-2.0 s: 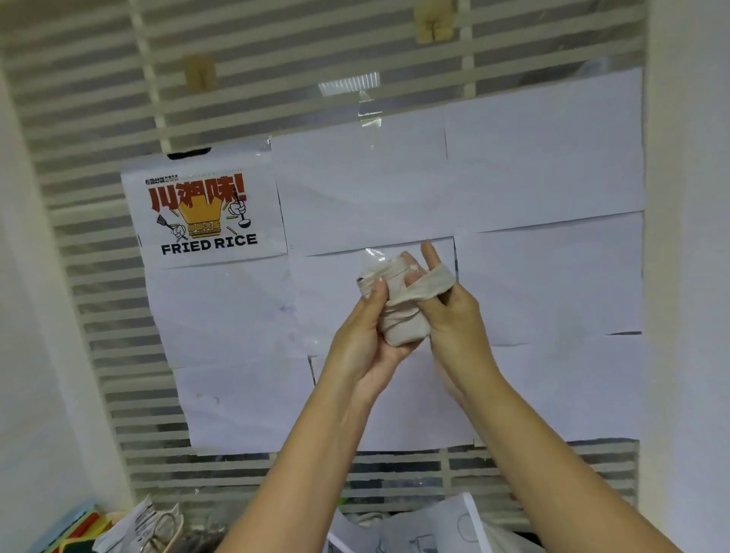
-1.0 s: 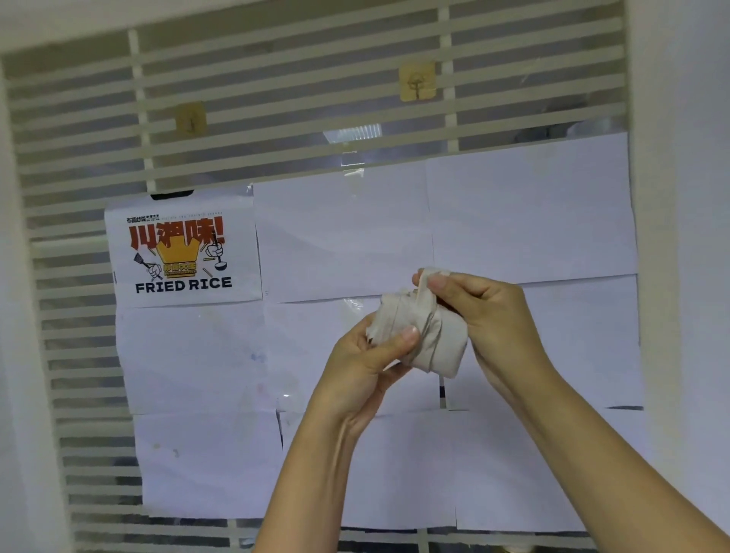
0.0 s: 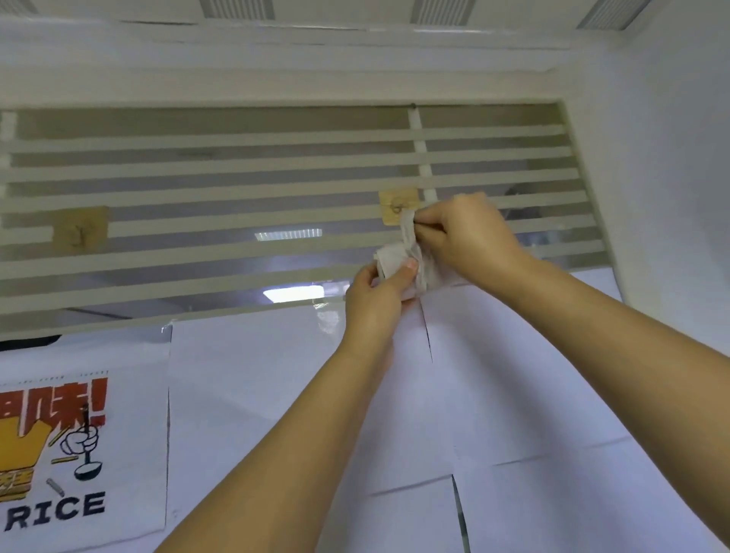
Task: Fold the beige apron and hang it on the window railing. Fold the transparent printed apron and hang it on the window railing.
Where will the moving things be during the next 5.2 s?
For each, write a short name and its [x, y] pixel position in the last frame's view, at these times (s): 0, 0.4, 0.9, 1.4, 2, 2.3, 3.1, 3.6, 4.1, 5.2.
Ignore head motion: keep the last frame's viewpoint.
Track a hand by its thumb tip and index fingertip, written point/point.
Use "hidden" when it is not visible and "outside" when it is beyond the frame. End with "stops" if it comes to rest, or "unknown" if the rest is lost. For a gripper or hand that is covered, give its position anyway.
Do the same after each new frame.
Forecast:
folded beige apron: [404, 261] [405, 236] [389, 249] [408, 249] [398, 263] [405, 267] hidden hidden hidden hidden
left hand: [413, 265]/[405, 264] [387, 235]/[389, 240] [388, 246]/[392, 245] [394, 249]/[389, 249] [396, 265]/[380, 262] [391, 306]/[371, 283] unknown
right hand: [420, 223]/[422, 239] [403, 197]/[409, 205] [402, 205]/[404, 215] [397, 207]/[404, 215] [416, 225]/[400, 220] [422, 224]/[403, 217] outside unknown

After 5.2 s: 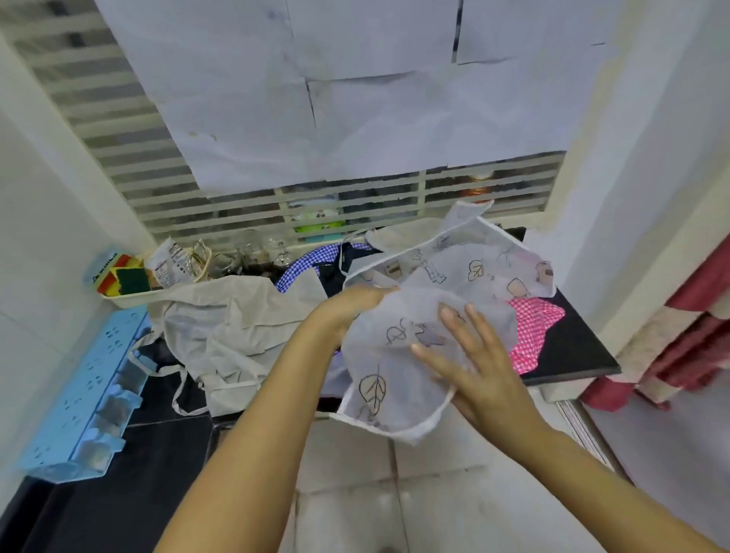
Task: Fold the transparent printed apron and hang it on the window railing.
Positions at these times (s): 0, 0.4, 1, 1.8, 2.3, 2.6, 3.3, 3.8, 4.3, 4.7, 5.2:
transparent printed apron: [433, 314] [491, 500] outside [448, 474] [375, 308] [380, 306] [398, 291] [388, 331] [359, 348] [359, 342] [363, 333]
left hand: [398, 300]/[396, 309] [451, 406]/[489, 456] outside [284, 295]/[287, 306] [261, 148]/[269, 154] [296, 181]/[302, 188] [318, 207]/[310, 199] [392, 327]/[376, 304] [390, 340]/[381, 311] [418, 368]/[392, 333] [418, 379]/[405, 339]
right hand: [440, 375]/[416, 333] [508, 475]/[494, 512] [502, 438]/[474, 429] [511, 315]/[505, 327] [459, 204]/[446, 207] [445, 225]/[441, 229] [410, 185]/[401, 186] [438, 270]/[429, 265] [479, 363]/[489, 340] [508, 295]/[523, 320] [520, 273]/[517, 273]

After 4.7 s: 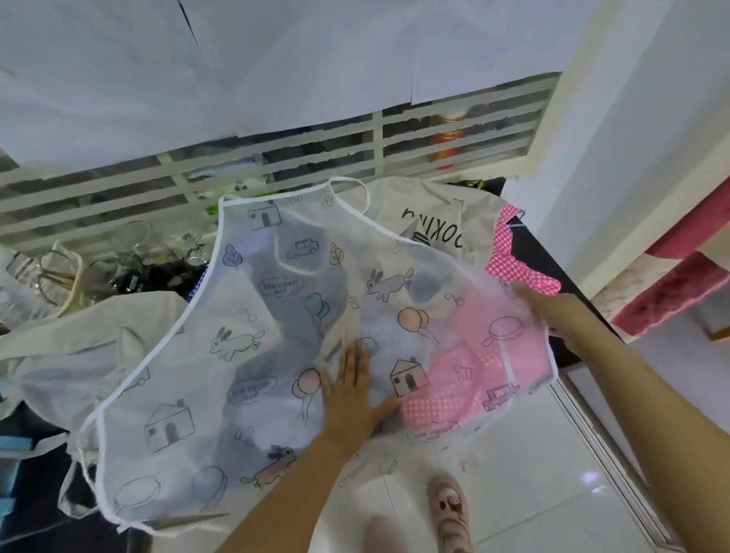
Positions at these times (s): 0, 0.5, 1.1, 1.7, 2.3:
transparent printed apron: [319, 365] [324, 358] [333, 356] stops
left hand: [402, 392]/[362, 344] [405, 412]/[380, 353] [413, 416]/[380, 351] [426, 426]/[385, 353] [425, 434]/[383, 353]
right hand: [507, 284]/[521, 308] [521, 253]/[517, 252] [587, 296]/[593, 287] [578, 348]/[580, 351] [533, 417]/[536, 383]

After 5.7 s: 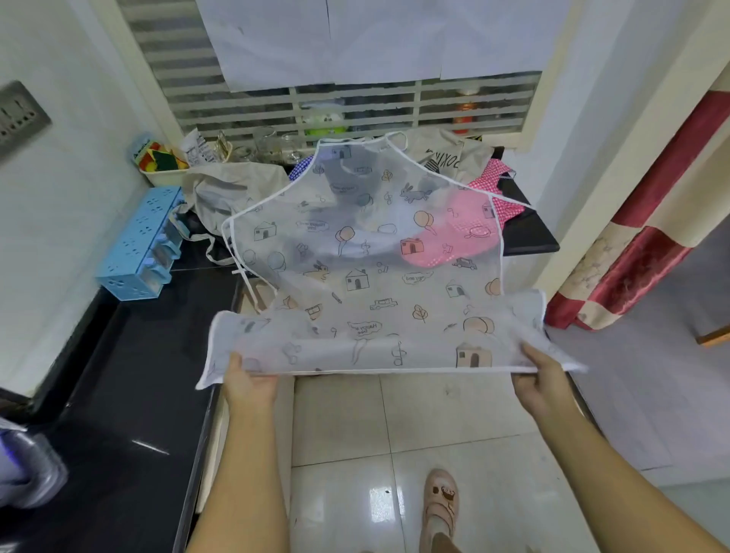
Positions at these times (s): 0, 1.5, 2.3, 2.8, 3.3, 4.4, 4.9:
transparent printed apron: [371, 279] [355, 242] [374, 208] [379, 209] [373, 209] [354, 216] [364, 220]
right hand: [516, 337]/[514, 336] [500, 218]/[496, 222] [405, 184]/[421, 167] [364, 184]/[365, 170] [399, 268]/[363, 230] [396, 292]/[392, 247] [389, 227]/[393, 210]

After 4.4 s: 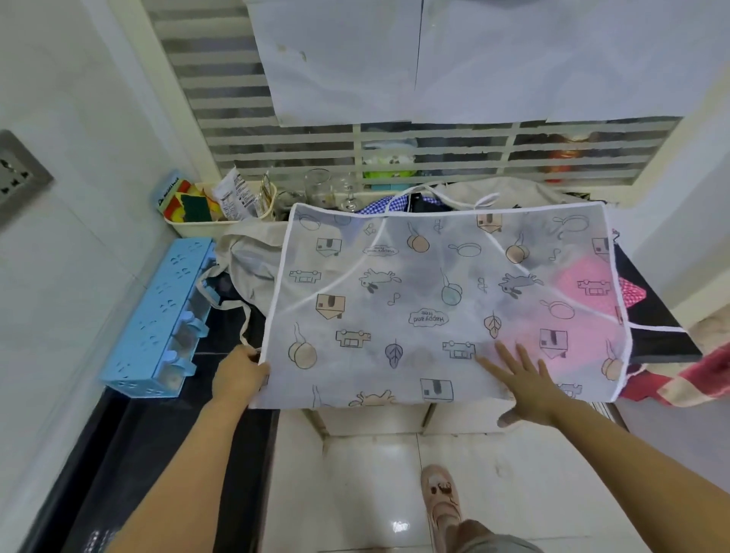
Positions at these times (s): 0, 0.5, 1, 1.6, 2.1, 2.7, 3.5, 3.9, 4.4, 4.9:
transparent printed apron: [439, 310] [444, 307] [443, 301] [435, 305] [436, 301] [435, 322] [440, 252] [441, 264] stops
left hand: [266, 363]/[260, 358] [392, 323]/[363, 281] [400, 313]/[360, 279] [398, 314]/[396, 300] [353, 374]/[363, 379] [300, 379]/[298, 382] [291, 200]/[306, 203] [313, 222]/[328, 222] [340, 199]/[344, 220] [433, 278]/[412, 254]
right hand: [492, 421]/[483, 351] [479, 321]/[480, 294] [482, 294]/[487, 301] [513, 376]/[502, 388] [514, 364]/[514, 366] [623, 385]/[619, 380] [626, 234]/[618, 231] [573, 239]/[569, 241] [505, 235]/[511, 221] [494, 238]/[498, 223]

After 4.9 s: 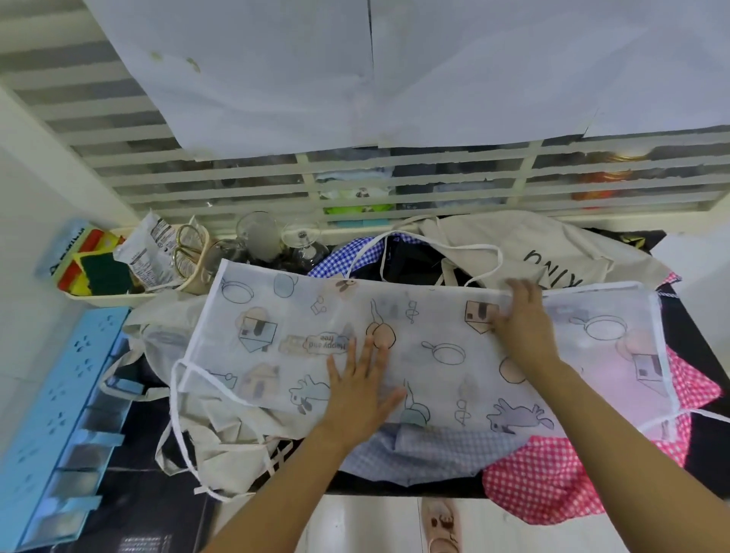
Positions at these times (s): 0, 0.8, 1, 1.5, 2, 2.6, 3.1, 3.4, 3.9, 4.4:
transparent printed apron: [424, 353] [417, 354] [418, 353] [452, 378] [486, 389] [404, 363] [386, 415] [385, 409] [389, 408] [387, 414]
left hand: [404, 388]/[380, 339] [352, 393]/[326, 347] [356, 390]/[326, 347] [480, 387]/[438, 327] [533, 424]/[503, 338] [342, 343]/[359, 344] [303, 415]/[288, 440] [284, 402]/[276, 415] [352, 419]/[323, 370] [337, 396]/[338, 409]
right hand: [499, 310]/[505, 285] [592, 420]/[623, 409] [577, 436]/[571, 435] [611, 410]/[606, 399] [679, 416]/[668, 403] [434, 418]/[389, 369] [378, 472]/[339, 433] [429, 506]/[374, 446] [482, 533]/[430, 426] [465, 472]/[441, 420]

